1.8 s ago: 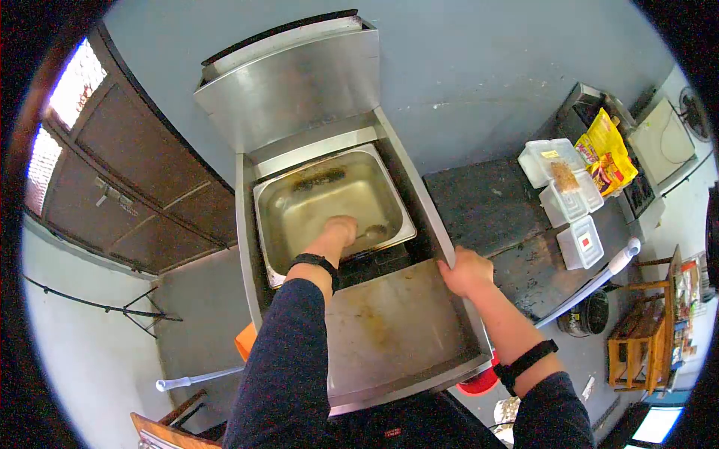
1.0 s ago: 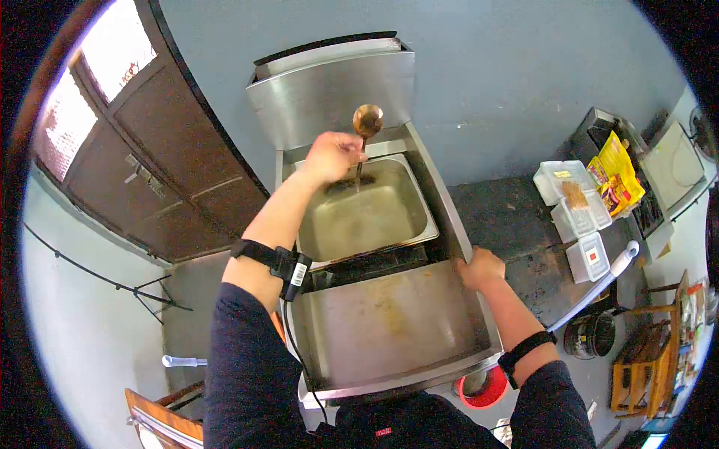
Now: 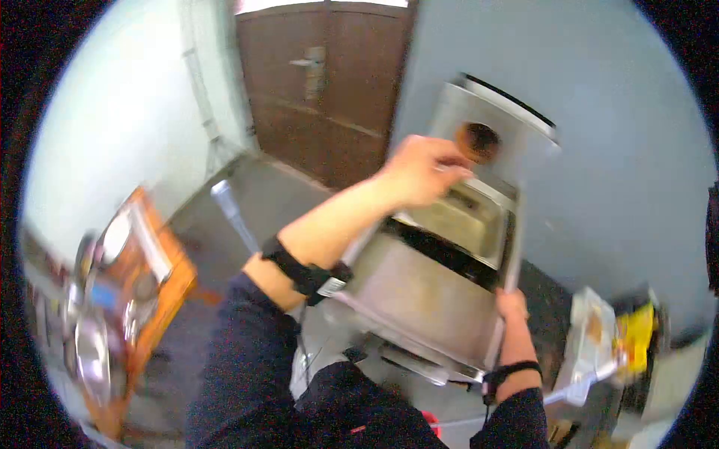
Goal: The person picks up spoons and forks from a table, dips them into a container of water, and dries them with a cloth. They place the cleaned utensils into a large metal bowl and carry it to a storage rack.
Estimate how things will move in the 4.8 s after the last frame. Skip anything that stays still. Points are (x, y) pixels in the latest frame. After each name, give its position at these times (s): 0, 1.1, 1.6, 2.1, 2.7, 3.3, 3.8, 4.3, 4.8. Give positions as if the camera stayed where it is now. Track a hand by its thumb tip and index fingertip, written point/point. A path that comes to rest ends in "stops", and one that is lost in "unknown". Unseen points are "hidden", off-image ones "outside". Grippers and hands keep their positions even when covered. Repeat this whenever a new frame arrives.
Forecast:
gold long-handled spoon: (463, 159) (128, 344) (136, 318) stops
olive green cloth: hidden (146, 286) (146, 286) (133, 290) (149, 287) (99, 329) outside outside (135, 419)
left hand: (467, 175)/(463, 165) (129, 371)/(128, 366) (133, 371)/(135, 374) (131, 366)/(136, 372) (142, 392)/(143, 396) (123, 422)/(121, 423) outside unknown
right hand: (500, 288)/(510, 293) (133, 349)/(135, 346) (140, 310)/(141, 310) (127, 298)/(122, 292) (137, 283)/(133, 276) (86, 336)/(79, 337) unknown

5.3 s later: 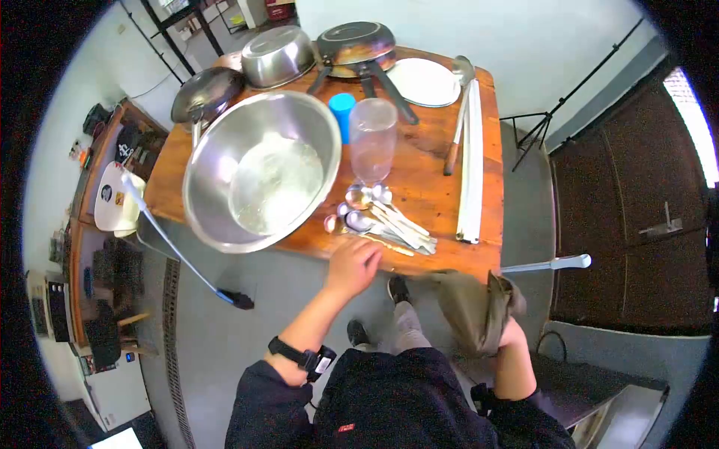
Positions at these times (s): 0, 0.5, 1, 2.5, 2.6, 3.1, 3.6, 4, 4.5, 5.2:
gold long-handled spoon: (385, 216) (385, 216) (390, 208) (176, 293) (149, 340) (137, 394) (172, 381) (181, 369) (182, 361) (261, 176)
olive green cloth: (477, 309) (535, 265) (539, 241) (305, 324) (275, 347) (205, 406) (199, 398) (213, 389) (323, 313) (472, 310)
left hand: (379, 254)/(379, 246) (394, 219)/(397, 219) (405, 216)/(403, 216) (160, 392)/(145, 379) (147, 428)/(130, 420) (144, 438)/(138, 435) (188, 435)/(179, 430) (187, 424)/(186, 423) (161, 398)/(161, 395) (231, 154)/(232, 158)
right hand: (470, 328)/(466, 300) (569, 235)/(560, 222) (594, 208)/(583, 201) (291, 354)/(265, 342) (263, 386)/(230, 368) (200, 431)/(187, 420) (192, 416)/(182, 404) (197, 398)/(184, 387) (364, 319)/(335, 290) (477, 307)/(483, 289)

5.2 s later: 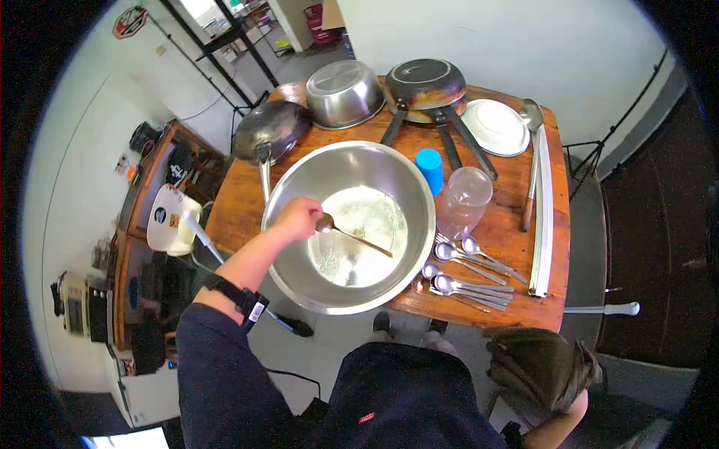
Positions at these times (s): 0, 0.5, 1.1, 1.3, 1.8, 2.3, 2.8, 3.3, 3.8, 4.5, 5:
gold long-handled spoon: (352, 237) (369, 243) stops
olive green cloth: (541, 368) (497, 388) (555, 393) (592, 364) (627, 354) (631, 358) (638, 363) (690, 322) (604, 399) (277, 394) (372, 383)
silver long-handled spoon: (470, 290) (470, 290) (470, 290) (470, 290) (470, 290) (473, 281) (509, 282) (678, 313) (621, 308) (211, 398) (166, 321)
left hand: (319, 213)/(319, 216) (331, 223)/(332, 215) (361, 205)/(350, 191) (438, 241)/(436, 222) (450, 284)/(439, 277) (441, 267)/(437, 264) (485, 265)/(486, 261) unknown
right hand: (549, 369)/(554, 352) (516, 412)/(529, 402) (568, 390)/(582, 375) (602, 361)/(615, 344) (638, 356)/(650, 344) (654, 357)/(663, 348) (644, 354)/(658, 337) (651, 345)/(673, 303) (589, 407)/(586, 363) (277, 421)/(248, 396) (356, 393)/(350, 363)

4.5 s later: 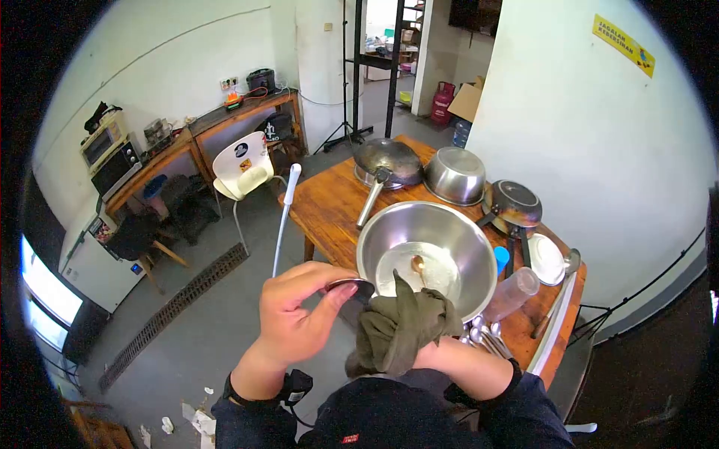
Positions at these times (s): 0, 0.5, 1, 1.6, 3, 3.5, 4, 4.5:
olive green cloth: (402, 326) (459, 353) (550, 431) (576, 429) (593, 397) (593, 395) (603, 366) (510, 425)
silver long-handled spoon: (365, 293) (395, 215) (435, 274) (418, 287) (429, 281) stops
silver fork: (477, 361) (477, 361) (477, 361) (477, 361) (477, 361) (500, 356) (600, 366) hidden
left hand: (354, 296)/(353, 273) (365, 169)/(368, 166) (434, 243)/(430, 245) (416, 259)/(413, 263) (462, 341)/(455, 343) (498, 337)/(496, 334) (608, 368)/(618, 356) (456, 429)/(468, 408)
right hand: (373, 354)/(362, 319) (444, 357)/(446, 335) (579, 430)/(590, 427) (605, 429)/(611, 431) (614, 381)/(625, 375) (595, 387)/(605, 374) (593, 369)/(592, 352) (516, 416)/(500, 406)

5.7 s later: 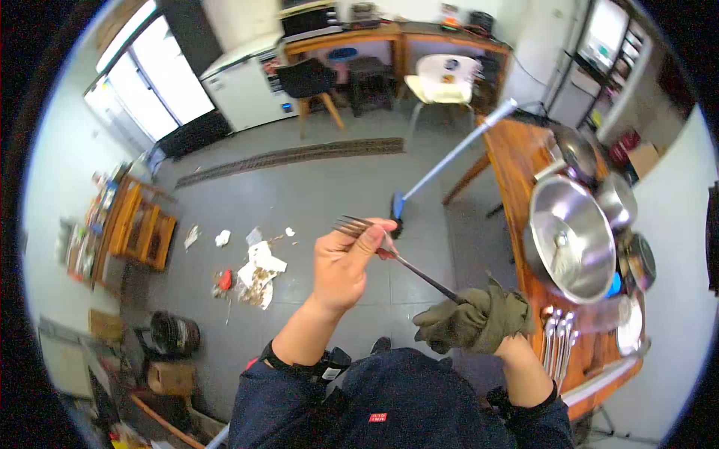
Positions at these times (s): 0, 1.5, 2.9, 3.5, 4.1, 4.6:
olive green cloth: (474, 319) (588, 382) (607, 417) (615, 407) (610, 404) (585, 338)
silver fork: (399, 258) (548, 250) stops
silver long-handled spoon: hidden (553, 349) (553, 349) (554, 348) (574, 342) (547, 336)
left hand: (376, 229)/(390, 226) (590, 224)/(581, 218) (546, 324)/(543, 323) (555, 319)/(549, 320) (565, 312)/(560, 318) (544, 280)/(538, 287)
right hand: (454, 330)/(449, 313) (599, 381)/(604, 378) (618, 419)/(623, 415) (613, 408)/(617, 400) (618, 407)/(622, 402) (566, 345)/(570, 323)

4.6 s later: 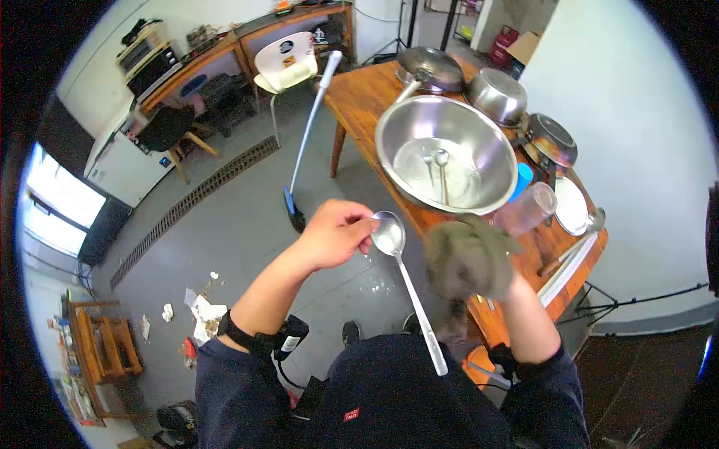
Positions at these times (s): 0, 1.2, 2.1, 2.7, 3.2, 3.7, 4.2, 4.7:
olive green cloth: (469, 264) (198, 294) (223, 295) (282, 313) (471, 358) (553, 368) (554, 335) (554, 339)
silver long-handled spoon: (408, 283) hidden (217, 260) (221, 283) (379, 188) (483, 152) (455, 180) (442, 187)
left hand: (375, 223)/(374, 233) (183, 310)/(199, 313) (235, 311)/(244, 311) (181, 264)/(193, 260) (312, 107)/(318, 113) (457, 114)/(455, 112) (454, 153)/(455, 147) (440, 167)/(439, 160)
right hand: (447, 281)/(435, 255) (193, 298)/(182, 279) (212, 273)/(204, 267) (270, 325)/(263, 312) (468, 373)/(468, 351) (572, 367)/(584, 356) (581, 346)/(592, 350) (585, 356)/(595, 366)

